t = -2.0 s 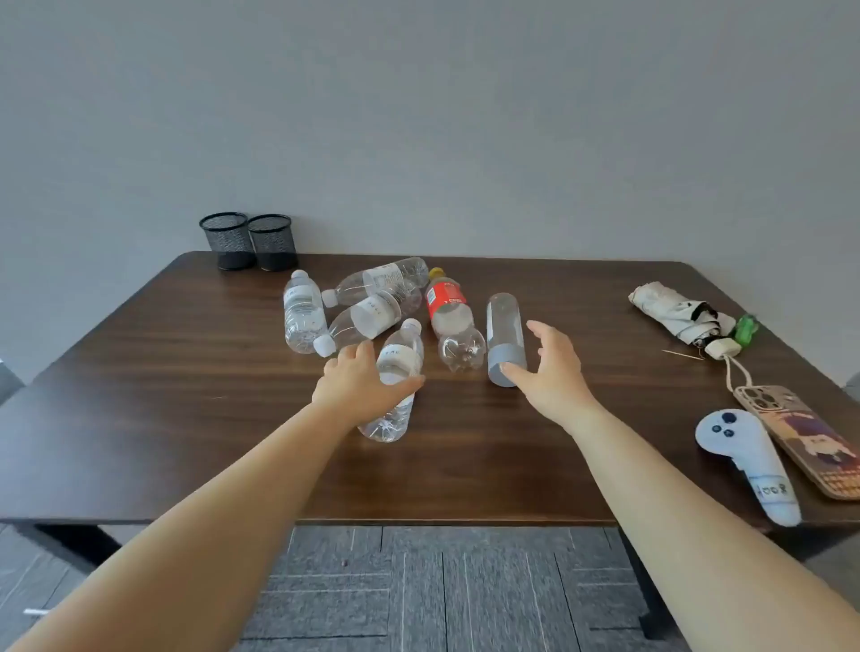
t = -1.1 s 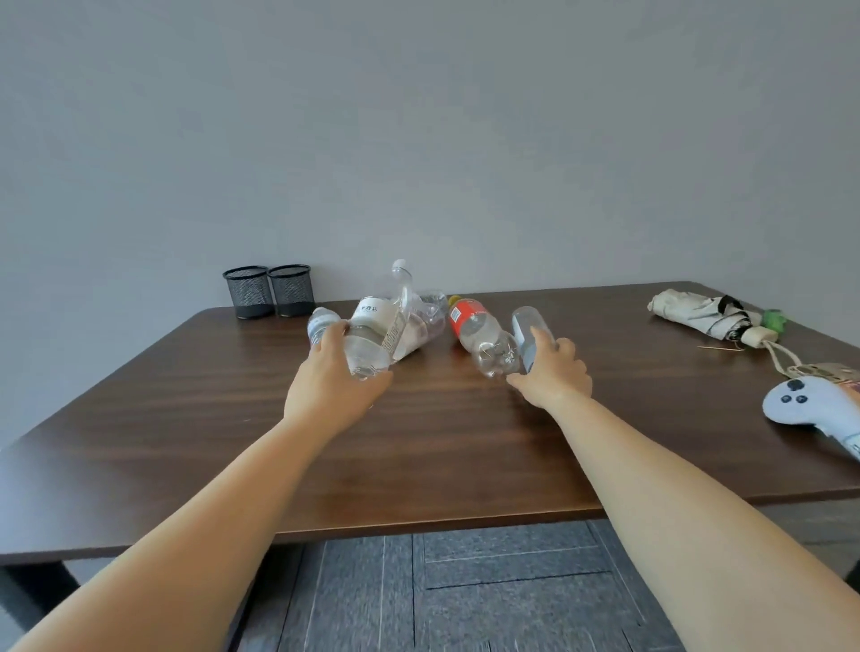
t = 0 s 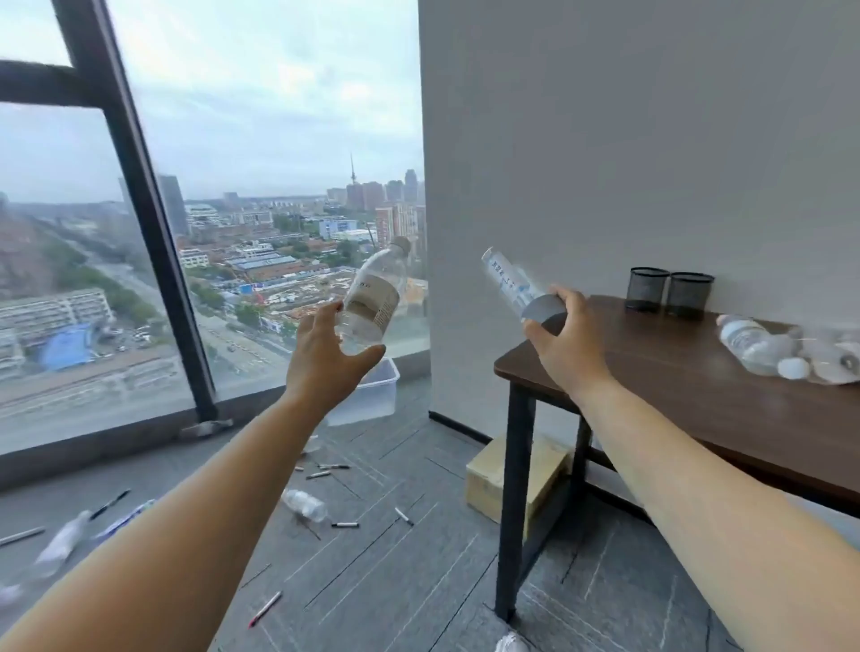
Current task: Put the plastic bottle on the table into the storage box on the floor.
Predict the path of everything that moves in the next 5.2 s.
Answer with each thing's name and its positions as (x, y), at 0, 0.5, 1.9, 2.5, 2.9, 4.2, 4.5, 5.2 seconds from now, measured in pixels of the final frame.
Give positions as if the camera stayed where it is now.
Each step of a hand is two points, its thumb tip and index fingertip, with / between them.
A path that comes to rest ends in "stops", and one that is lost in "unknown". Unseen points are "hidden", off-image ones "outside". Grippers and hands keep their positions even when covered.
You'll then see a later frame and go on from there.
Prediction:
clear bottle with white and brown label: (375, 296) (283, 343) (307, 303) (319, 318) (328, 327) (364, 319) hidden hidden
cylindrical bottle with grey cap: (521, 289) (398, 343) (388, 376) (366, 402) stops
left hand: (381, 347)/(337, 301) (293, 374)/(255, 349) (312, 319)/(290, 306) (323, 330)/(306, 319) (332, 339)/(315, 333) (350, 313)/(343, 304) (401, 306)/(395, 293) (723, 341)/(712, 311)
right hand: (527, 317)/(550, 285) (385, 355)/(401, 334) (368, 341)/(380, 337) (370, 327)/(382, 333) (376, 338)/(378, 343) (385, 303)/(389, 305) (429, 298)/(437, 296) (788, 348)/(816, 344)

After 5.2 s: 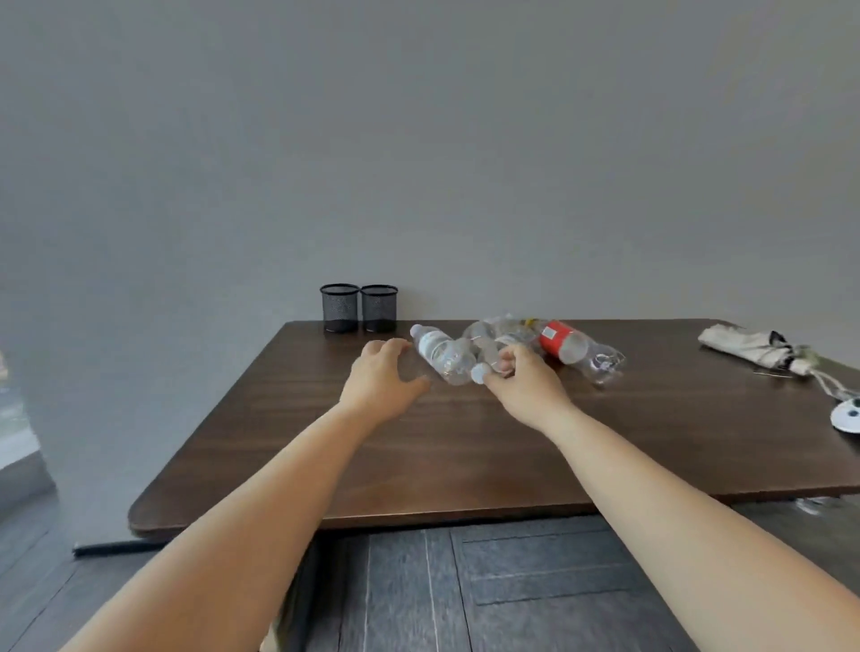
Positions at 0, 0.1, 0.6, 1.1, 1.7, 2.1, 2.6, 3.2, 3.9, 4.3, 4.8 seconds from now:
small clear bottle with white label: (442, 352) (442, 352) (436, 353) (429, 350) (270, 350) outside outside outside outside outside outside
clear bottle with white label and cap: (499, 358) (499, 358) (502, 346) (516, 350) (401, 337) outside outside outside hidden hidden hidden
left hand: (427, 376)/(407, 340) (458, 377)/(436, 336) (438, 372)/(442, 330) (446, 376)/(433, 355) (275, 379)/(244, 342) outside outside outside outside outside outside
right hand: (480, 369)/(494, 356) (495, 371)/(508, 351) (489, 382)/(478, 361) (520, 391)/(527, 380) (410, 351)/(437, 343) outside outside outside outside outside outside

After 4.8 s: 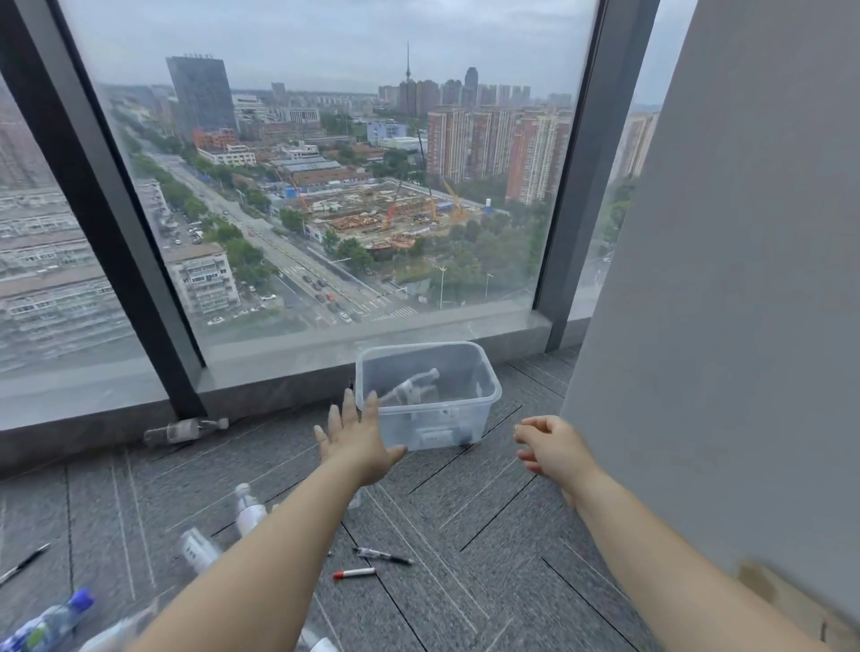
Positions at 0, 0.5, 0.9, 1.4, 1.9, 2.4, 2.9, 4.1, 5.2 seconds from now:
red-label bottle with yellow cap: hidden hidden hidden hidden hidden hidden hidden (585, 410) (463, 407)
left hand: (406, 442)/(370, 388) (490, 505)/(429, 413) unknown
right hand: (516, 426)/(518, 425) (733, 412)/(721, 379) unknown

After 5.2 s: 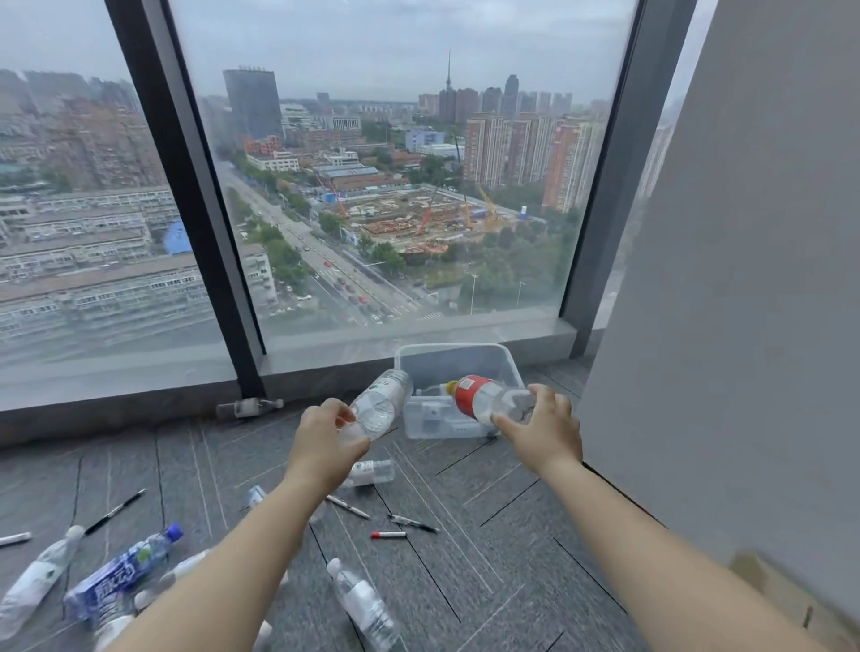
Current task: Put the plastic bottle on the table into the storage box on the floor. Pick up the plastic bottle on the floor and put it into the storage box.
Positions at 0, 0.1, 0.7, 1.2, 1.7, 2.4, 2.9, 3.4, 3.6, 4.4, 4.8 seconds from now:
clear bottle with pale label: (378, 405) (378, 384) (383, 383) (438, 333) hidden hidden hidden hidden hidden hidden hidden
red-label bottle with yellow cap: (489, 399) (481, 365) (444, 389) stops
green-label water bottle: outside outside outside outside outside outside outside outside outside (227, 646) (245, 563)
water bottle with white and red label: (363, 605) (363, 605) (363, 605) (363, 605) (363, 605) (363, 605) (363, 605) (363, 605) (363, 605) (352, 605) (345, 530)
left hand: (364, 437)/(355, 418) (370, 413)/(358, 396) (375, 407)/(364, 396) (428, 352)/(420, 334) (406, 401)/(377, 370) (248, 600)/(204, 564) outside outside outside outside/(202, 632) (253, 588)/(223, 552)
right hand: (494, 415)/(530, 389) (477, 359)/(514, 343) (477, 385)/(498, 373) (490, 385)/(504, 381) (487, 406)/(498, 404) (413, 552)/(431, 537) (321, 636)/(351, 610) (312, 592)/(343, 568) (320, 583)/(344, 557) (337, 611)/(363, 582) (330, 537)/(359, 513)

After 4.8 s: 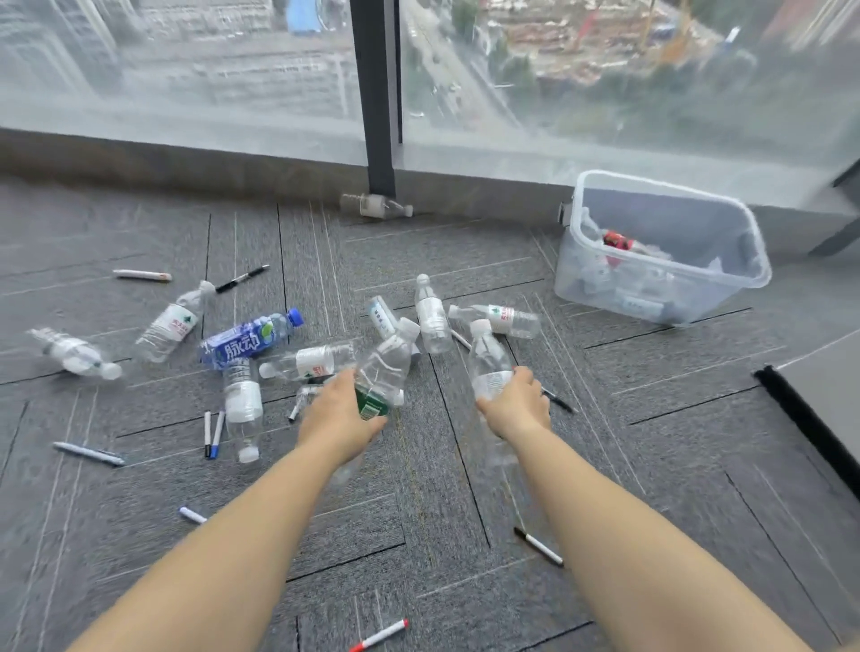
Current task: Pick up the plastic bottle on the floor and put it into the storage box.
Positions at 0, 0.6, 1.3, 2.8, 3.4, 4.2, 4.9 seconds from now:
green-label water bottle: (378, 384) (591, 325) outside (768, 263) stops
water bottle with white and red label: (493, 386) (725, 324) outside outside (765, 95) (648, 236) (648, 236)
left hand: (388, 418)/(356, 365) (666, 385)/(563, 278) outside (759, 147)/(690, 72) (716, 116)/(644, 59) (303, 273)/(245, 211) (69, 400)/(49, 356)
right hand: (482, 391)/(519, 374) outside unknown

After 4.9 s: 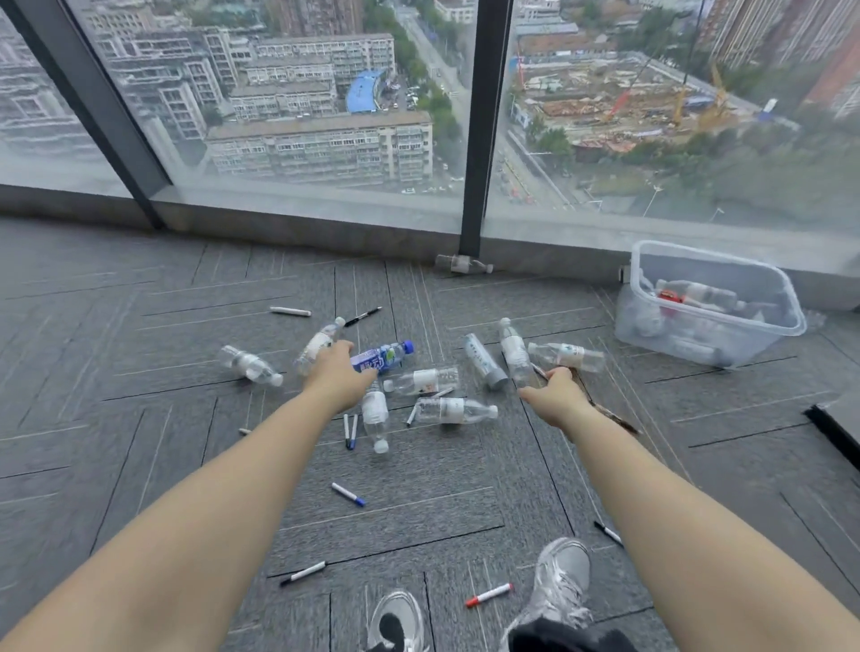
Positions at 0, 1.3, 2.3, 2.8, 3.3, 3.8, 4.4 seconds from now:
clear water bottle with white label: (375, 413) (377, 406) (410, 350) (613, 229) (741, 176) (684, 200) (839, 113)
clear bottle with white and brown label: (454, 410) (453, 409) (466, 384) (750, 273) outside (762, 266) hidden
left hand: (374, 368)/(350, 346) (391, 407)/(356, 388) (426, 356)/(395, 337) (627, 252)/(587, 219) (759, 209)/(712, 169) (698, 227)/(659, 189) (771, 155)/(774, 109)
right hand: (520, 387)/(552, 376) (445, 413)/(452, 388) (476, 397)/(486, 380) (717, 290)/(767, 277) outside (799, 299)/(833, 299) (808, 285)/(829, 290)

